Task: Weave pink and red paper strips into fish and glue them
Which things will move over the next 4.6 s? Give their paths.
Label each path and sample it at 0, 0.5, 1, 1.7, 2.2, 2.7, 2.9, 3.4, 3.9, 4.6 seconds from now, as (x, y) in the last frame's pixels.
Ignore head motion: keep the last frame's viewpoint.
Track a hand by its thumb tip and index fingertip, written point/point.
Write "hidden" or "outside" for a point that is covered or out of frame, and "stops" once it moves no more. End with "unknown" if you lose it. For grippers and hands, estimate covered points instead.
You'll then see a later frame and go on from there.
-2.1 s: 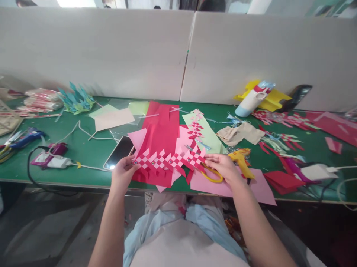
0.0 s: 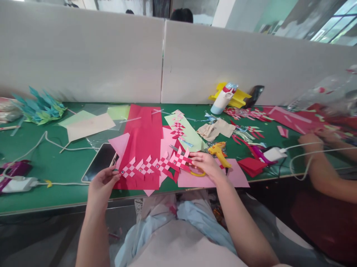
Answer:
long chain of woven pink and red paper fish: (156, 165) (156, 165) (154, 164) (155, 166) (158, 168) (162, 151) (163, 142) (157, 144) (156, 152) (156, 153)
left hand: (123, 173)/(117, 167) (119, 174)/(117, 168) (117, 177)/(118, 169) (121, 174)/(120, 168) (129, 171)/(127, 162) (130, 156)/(129, 155) (132, 144)/(131, 144) (138, 128)/(141, 128) (140, 136)/(148, 133) (144, 142)/(152, 139)
right hand: (191, 163)/(188, 154) (196, 165)/(189, 154) (191, 162)/(190, 155) (187, 162)/(187, 156) (186, 162)/(190, 163) (195, 148)/(196, 149) (198, 143)/(199, 144) (178, 152)/(177, 156) (169, 168)/(168, 172) (167, 170)/(167, 174)

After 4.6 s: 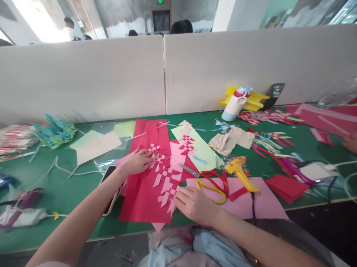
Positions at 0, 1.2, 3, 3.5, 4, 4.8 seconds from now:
long chain of woven pink and red paper fish: (164, 175) (165, 175) (160, 168) stops
short chain of woven paper fish: (186, 140) (186, 140) (186, 140) (186, 140) (186, 140) (195, 139)
right hand: (178, 200)/(178, 204) (184, 206)/(186, 209) outside/(263, 263) (303, 249)/(287, 247) (230, 175)/(226, 179) (203, 157)/(202, 158)

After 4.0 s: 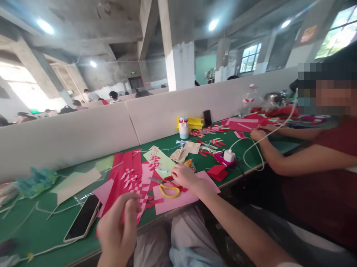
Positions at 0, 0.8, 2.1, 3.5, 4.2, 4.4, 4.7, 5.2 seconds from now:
short chain of woven paper fish: (155, 159) (157, 157) (162, 170) (158, 155) stops
pale tassel with string: hidden hidden hidden hidden (182, 144) (181, 146) (179, 160) (173, 155)
right hand: (174, 172)/(174, 176) (161, 167)/(162, 169) (170, 180)/(168, 179) (168, 162)/(169, 163) (190, 156)/(190, 160) (190, 156)/(190, 159) (186, 156)/(187, 160) (180, 159)/(178, 157)

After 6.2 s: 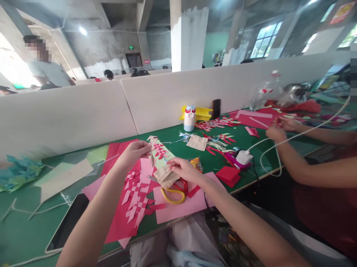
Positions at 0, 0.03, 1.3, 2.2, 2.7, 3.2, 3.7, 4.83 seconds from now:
pale tassel with string: (159, 165) (159, 165) (146, 191) (136, 207) (133, 202) (132, 207) (136, 205) (172, 206)
left hand: (154, 146)/(150, 150) (154, 146)/(150, 150) (139, 171)/(139, 173) (124, 188)/(124, 189) (132, 200)/(134, 200) (129, 208)/(132, 199) (133, 208)/(135, 207) (158, 194)/(163, 186)
right hand: (170, 167)/(165, 165) (170, 164)/(165, 162) (140, 188)/(146, 198) (141, 227)/(148, 233) (130, 209)/(130, 210) (133, 209)/(134, 210) (136, 208)/(137, 206) (164, 193)/(164, 196)

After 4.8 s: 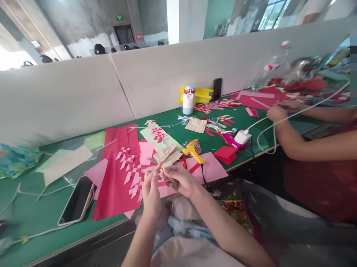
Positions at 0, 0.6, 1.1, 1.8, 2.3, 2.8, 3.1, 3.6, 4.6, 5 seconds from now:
yellow hot glue gun: (192, 151) (192, 151) (192, 151) (192, 151) (193, 151) (193, 148) (189, 158) (159, 189) (156, 190) (156, 190)
pale tassel with string: (172, 182) (175, 214) (168, 228) (165, 221) (164, 225) (143, 217) (140, 210) (138, 204) (140, 202) (141, 202)
left hand: (158, 172)/(162, 165) (162, 199)/(163, 200) (156, 217)/(158, 211) (153, 198)/(154, 200) (162, 213)/(162, 217) (144, 213)/(145, 215) (140, 210)/(141, 212) (137, 205)/(139, 206) (139, 203)/(142, 202) (139, 203)/(142, 202)
right hand: (164, 171)/(163, 174) (164, 206)/(163, 207) (158, 220)/(158, 222) (181, 172)/(180, 172) (194, 159)/(202, 156) (197, 156)/(201, 150) (192, 167)/(189, 167) (165, 192)/(165, 202) (161, 193)/(161, 202) (160, 193)/(162, 202)

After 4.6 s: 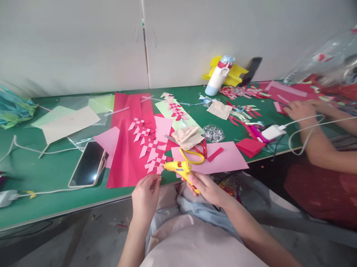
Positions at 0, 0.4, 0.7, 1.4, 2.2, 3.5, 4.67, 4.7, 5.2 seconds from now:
yellow hot glue gun: (181, 170) (181, 170) (180, 169) (181, 170) (181, 170) (181, 171) (197, 159) (199, 158) (215, 143)
pale tassel with string: (159, 178) (159, 178) (159, 178) (158, 174) (159, 173) (159, 173) (161, 170) (162, 169) (167, 170)
left hand: (158, 179)/(160, 178) (158, 179)/(160, 178) (158, 179)/(160, 178) (157, 176)/(158, 176) (157, 177)/(158, 176) (157, 176)/(158, 175) (161, 170)/(159, 170) (161, 171)/(160, 170) (166, 173)/(163, 172)
right hand: (188, 175)/(184, 182) (188, 174)/(184, 182) (187, 175)/(186, 183) (188, 174)/(183, 182) (187, 176)/(184, 184) (187, 178)/(188, 186) (205, 166)/(199, 173) (207, 165)/(202, 172) (219, 150)/(221, 144)

